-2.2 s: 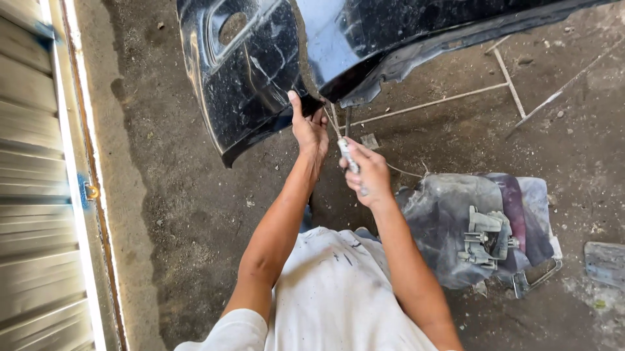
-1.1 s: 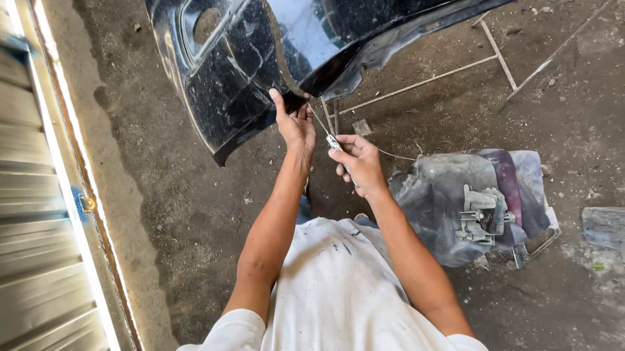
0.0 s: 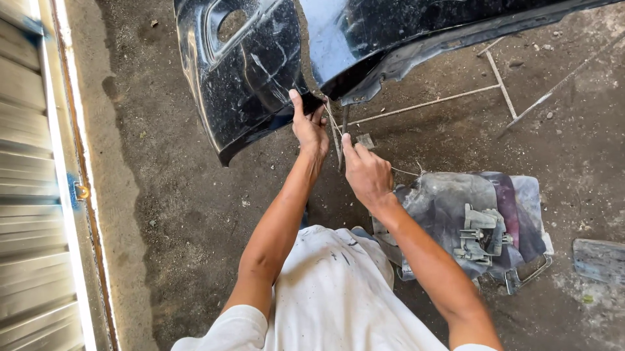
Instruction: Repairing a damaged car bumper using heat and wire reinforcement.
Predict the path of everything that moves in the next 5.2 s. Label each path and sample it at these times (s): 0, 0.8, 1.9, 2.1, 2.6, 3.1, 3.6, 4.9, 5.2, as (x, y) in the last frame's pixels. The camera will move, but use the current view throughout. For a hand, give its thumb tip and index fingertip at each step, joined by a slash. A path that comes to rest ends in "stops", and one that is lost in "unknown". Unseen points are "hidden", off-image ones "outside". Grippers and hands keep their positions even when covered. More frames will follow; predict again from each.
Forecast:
silver-handled screwdriver: (344, 138) (344, 147) (342, 148) (343, 141) (348, 146) (340, 152) (342, 152) (340, 146) (339, 146)
cracked black car bumper: (322, 44) (332, 32) (327, 38) (325, 39) (327, 43) (334, 37) stops
right hand: (347, 153)/(345, 134) (342, 159)/(350, 146) (349, 160)/(345, 148) (345, 158)/(345, 143) (351, 161)/(354, 150) (345, 160)/(347, 151) (345, 162)/(350, 150) (348, 146)/(332, 148) (339, 154)/(338, 146)

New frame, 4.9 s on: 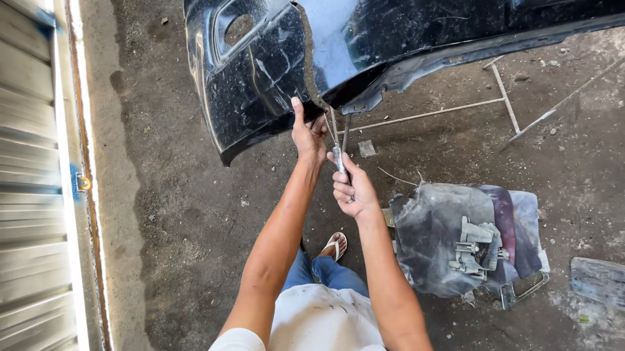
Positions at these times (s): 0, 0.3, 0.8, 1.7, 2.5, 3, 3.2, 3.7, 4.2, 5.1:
silver-handled screwdriver: (338, 156) (337, 156) (334, 159) (336, 154) (330, 158) (322, 157) (325, 156) (321, 159) stops
cracked black car bumper: (337, 49) (335, 48) (334, 43) (336, 43) (306, 40) (278, 27) (270, 25) (264, 29) (263, 25) (269, 28)
left hand: (292, 102)/(315, 108) (293, 104)/(315, 109) (293, 104)/(316, 107) (288, 104)/(310, 110) (289, 102)/(314, 107) (288, 100)/(314, 109) (290, 101)/(318, 112) (286, 102)/(315, 113) (282, 101)/(314, 114) (280, 102)/(311, 114)
right hand: (346, 157)/(330, 158) (336, 164)/(336, 156) (339, 161)/(329, 156) (339, 155)/(334, 162) (334, 166)/(334, 168) (328, 163)/(318, 163) (322, 162)/(331, 159) (319, 167)/(329, 168) (317, 171)/(326, 168) (334, 170)/(320, 173)

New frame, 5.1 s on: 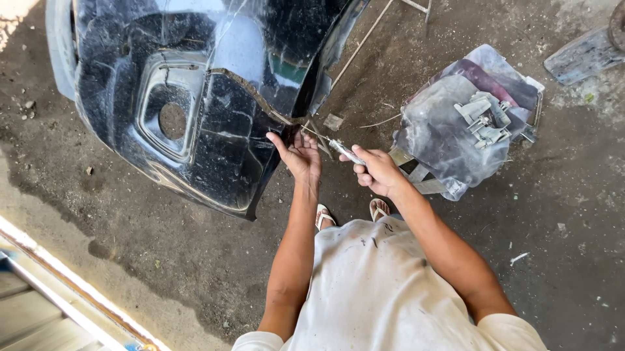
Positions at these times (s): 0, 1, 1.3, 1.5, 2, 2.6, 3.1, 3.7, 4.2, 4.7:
silver-handled screwdriver: (338, 147) (341, 149) (338, 148) (345, 145) (357, 133) (361, 146) (456, 147) (471, 121) (478, 121) (478, 121)
cracked black car bumper: (210, 88) (219, 92) (229, 85) (236, 86) (266, 80) (275, 68) (275, 73) (260, 113) (257, 113) (254, 96)
left hand: (268, 136)/(296, 123) (271, 135)/(298, 127) (279, 128)/(297, 122) (288, 119)/(301, 119) (291, 120)/(302, 116) (282, 121)/(295, 118) (284, 125)/(301, 116) (284, 132)/(292, 124) (275, 137)/(288, 126) (279, 134)/(295, 125)
right hand: (356, 147)/(347, 159) (348, 145)/(341, 151) (342, 152)/(337, 149) (348, 154)/(348, 140) (360, 140)/(362, 131) (365, 138)/(358, 156) (446, 140)/(439, 147) (472, 136)/(476, 130) (448, 153)/(450, 146) (430, 150)/(433, 146)

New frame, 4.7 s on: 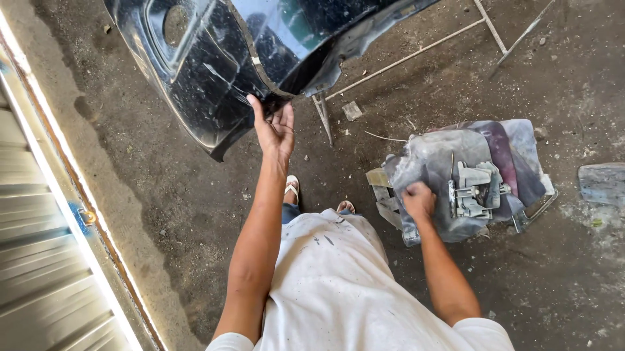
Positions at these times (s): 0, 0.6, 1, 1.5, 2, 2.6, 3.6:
cracked black car bumper: (244, 49) (235, 47) (232, 51) (236, 51) (235, 55) (232, 50) (241, 28)
left hand: (249, 100)/(276, 99) (247, 100)/(280, 101) (248, 100)/(283, 103) (250, 101)/(284, 103) (248, 102)/(282, 102) (248, 102)/(284, 106) (257, 104)/(285, 123)
right hand: (399, 189)/(404, 187) (299, 106)/(303, 104) (295, 103)/(298, 101) (297, 104)/(301, 103) (295, 102)/(299, 102) (295, 104)/(297, 101) (307, 106)/(296, 96)

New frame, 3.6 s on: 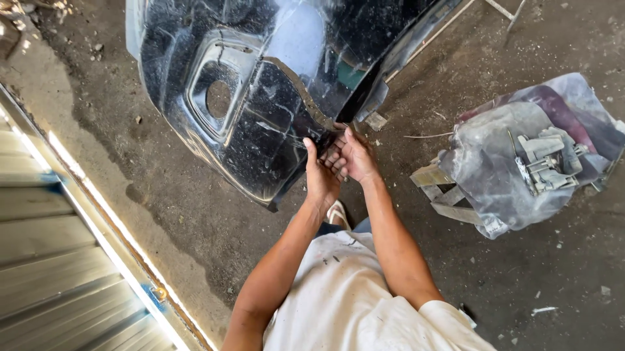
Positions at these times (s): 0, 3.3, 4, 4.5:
cracked black car bumper: (273, 78) outside outside outside
left hand: (304, 141)/(333, 149) outside outside (374, 31)/outside
right hand: (350, 127)/(335, 122) (315, 99)/(319, 96) (314, 101)/(314, 96) (312, 97)/(308, 88)

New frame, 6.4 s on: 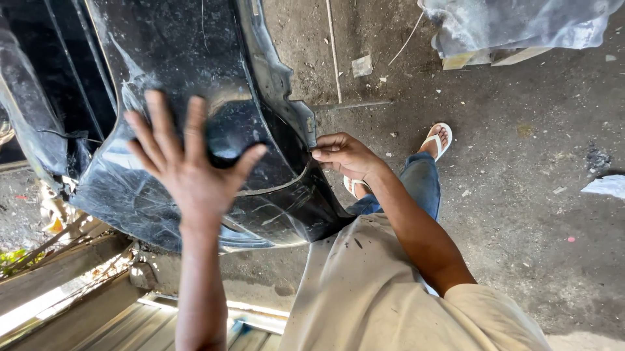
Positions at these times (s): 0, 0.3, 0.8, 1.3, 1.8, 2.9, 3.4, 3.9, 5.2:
cracked black car bumper: (176, 117) (176, 119) (170, 127) (205, 127) (217, 142) (265, 157) (265, 157) hidden hidden
left hand: (269, 145)/(210, 100) (255, 132)/(178, 80) (257, 132)/(179, 82) (267, 177)/(223, 164) (324, 240)/(302, 235) (532, 194)/(510, 181) outside outside outside
right hand: (317, 153)/(311, 152) (321, 154)/(314, 153) (321, 153)/(317, 155) (328, 158)/(321, 156) (331, 149)/(327, 150) outside unknown

